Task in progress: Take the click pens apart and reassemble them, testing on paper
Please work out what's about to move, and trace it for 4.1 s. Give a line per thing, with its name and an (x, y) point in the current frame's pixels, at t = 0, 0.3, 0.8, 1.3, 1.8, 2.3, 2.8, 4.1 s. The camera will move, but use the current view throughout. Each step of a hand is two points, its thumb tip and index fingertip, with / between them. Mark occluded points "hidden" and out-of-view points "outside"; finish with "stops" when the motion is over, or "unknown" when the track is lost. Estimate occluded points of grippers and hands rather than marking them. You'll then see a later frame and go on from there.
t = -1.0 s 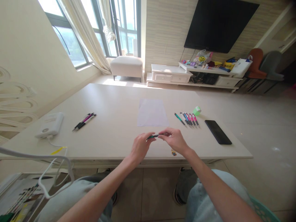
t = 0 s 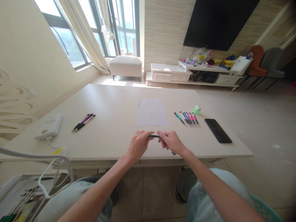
green click pen: (153, 136) (153, 136) (152, 135) (152, 135) (150, 134) (149, 136) (151, 134) (184, 117)
left hand: (152, 137)/(154, 135) (152, 137)/(155, 135) (151, 136)/(154, 134) (152, 136)/(155, 134) (150, 136)/(152, 134) (150, 137)/(153, 135) (152, 136)/(154, 134) (178, 166)/(178, 167)
right hand: (159, 132)/(159, 142) (159, 133)/(159, 142) (157, 134)/(159, 141) (159, 131)/(162, 143) (159, 134)/(160, 139) (158, 135)/(163, 143) (159, 129)/(164, 139) (194, 105)/(191, 116)

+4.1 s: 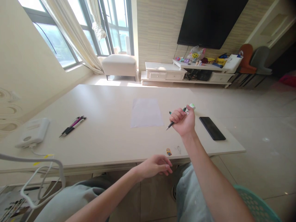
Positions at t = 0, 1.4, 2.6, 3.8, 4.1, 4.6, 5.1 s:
green click pen: (178, 117) (167, 116) (170, 118) (177, 115) stops
white click pen: (76, 125) (76, 125) (76, 125) (76, 125) (77, 125) (89, 115) (145, 124)
left hand: (173, 168)/(173, 168) (162, 143)/(158, 130) unknown
right hand: (187, 104)/(185, 116) (161, 113)/(161, 117) (163, 117)/(161, 118) (178, 117)/(177, 114) (178, 116)/(178, 115) (170, 116)/(169, 116) (158, 123)/(155, 135)

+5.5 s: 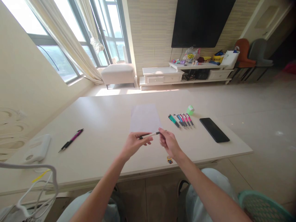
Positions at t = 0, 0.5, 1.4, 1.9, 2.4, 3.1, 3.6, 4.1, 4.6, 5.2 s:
white click pen: (148, 136) (150, 138) (146, 141) (146, 140) (146, 141) (144, 142) (148, 144) (147, 146) (149, 150) (152, 153)
black pen grip with silver tip: hidden hidden hidden hidden hidden (154, 134) (158, 131) (167, 135) hidden hidden
left hand: (152, 138)/(153, 137) (150, 142)/(150, 144) (145, 143)/(145, 148) (146, 143)/(147, 147) (145, 143)/(146, 147) (149, 143)/(151, 141) (152, 140)/(155, 144) (150, 140)/(153, 143) (151, 140)/(154, 143) (155, 143)/(158, 147)
right hand: (160, 129)/(161, 138) (151, 134)/(158, 144) (150, 139)/(151, 140) (151, 138)/(152, 138) (151, 138)/(152, 138) (154, 135)/(156, 128) (159, 129)/(160, 124) (165, 132)/(166, 128) (166, 136)/(167, 130) (157, 133)/(157, 136)

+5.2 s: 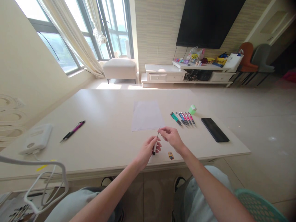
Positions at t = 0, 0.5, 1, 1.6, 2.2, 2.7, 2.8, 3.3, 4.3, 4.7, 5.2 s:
white click pen: (155, 147) (153, 148) (153, 148) (152, 149) (154, 142) (156, 136) (155, 137) (155, 137) (154, 134) (154, 135) (158, 138)
thin ink refill: (158, 135) (155, 133) (155, 133) (167, 133) (163, 136) (163, 136) (163, 136) (163, 136) (162, 134) (163, 131) (172, 124)
left hand: (159, 138)/(160, 141) (156, 138)/(157, 141) (156, 138)/(157, 141) (156, 138)/(156, 139) (158, 136)/(158, 140) (159, 132)/(156, 129) (156, 133)/(155, 131) (139, 156)/(141, 159) (156, 136)/(153, 138) (154, 137)/(154, 139) (160, 140)/(161, 141)
right hand: (161, 128)/(160, 131) (167, 135)/(168, 136) (164, 133)/(165, 136) (165, 130)/(165, 129) (171, 130)/(171, 127) (175, 132)/(174, 132) (177, 132)/(176, 133) (182, 139)/(180, 139) (163, 139)/(164, 139) (163, 136)/(164, 138) (169, 129)/(169, 129)

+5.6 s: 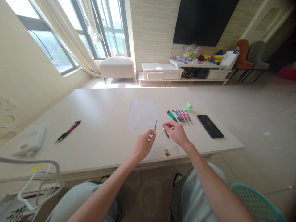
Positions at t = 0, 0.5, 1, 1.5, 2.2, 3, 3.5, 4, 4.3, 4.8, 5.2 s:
black pen grip with silver tip: (166, 133) (166, 133) (166, 133) (166, 133) (166, 133) (166, 133) (166, 133) (164, 134) (164, 126) (166, 121) (160, 127)
thin ink refill: (156, 125) (155, 127) (156, 128) (158, 130) (159, 130) (159, 130) (158, 131) (158, 129) (157, 128) (157, 129) hidden
right hand: (164, 127)/(163, 128) (162, 132)/(162, 133) (163, 124)/(163, 124) (167, 124)/(165, 120) (167, 125)/(164, 121) (168, 126)/(164, 121) (166, 129)/(161, 123) (163, 131)/(166, 131) (164, 125)/(164, 122) (168, 120)/(168, 118) (162, 126)/(163, 124)

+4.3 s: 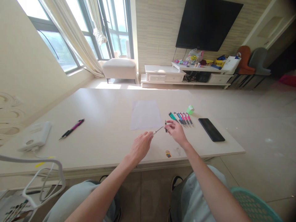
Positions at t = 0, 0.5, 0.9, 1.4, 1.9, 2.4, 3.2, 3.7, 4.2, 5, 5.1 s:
black pen grip with silver tip: (166, 127) (169, 123) (162, 128) (161, 130) stops
left hand: (153, 137)/(155, 136) (153, 137)/(154, 136) (154, 136)/(155, 136) (155, 135)/(156, 136) (155, 133)/(156, 136) (155, 134)/(156, 135) (155, 133)/(157, 130) stops
right hand: (166, 126)/(166, 124) (171, 122)/(171, 120) (164, 127)/(165, 125) (162, 129)/(165, 130) (164, 126)/(163, 126) stops

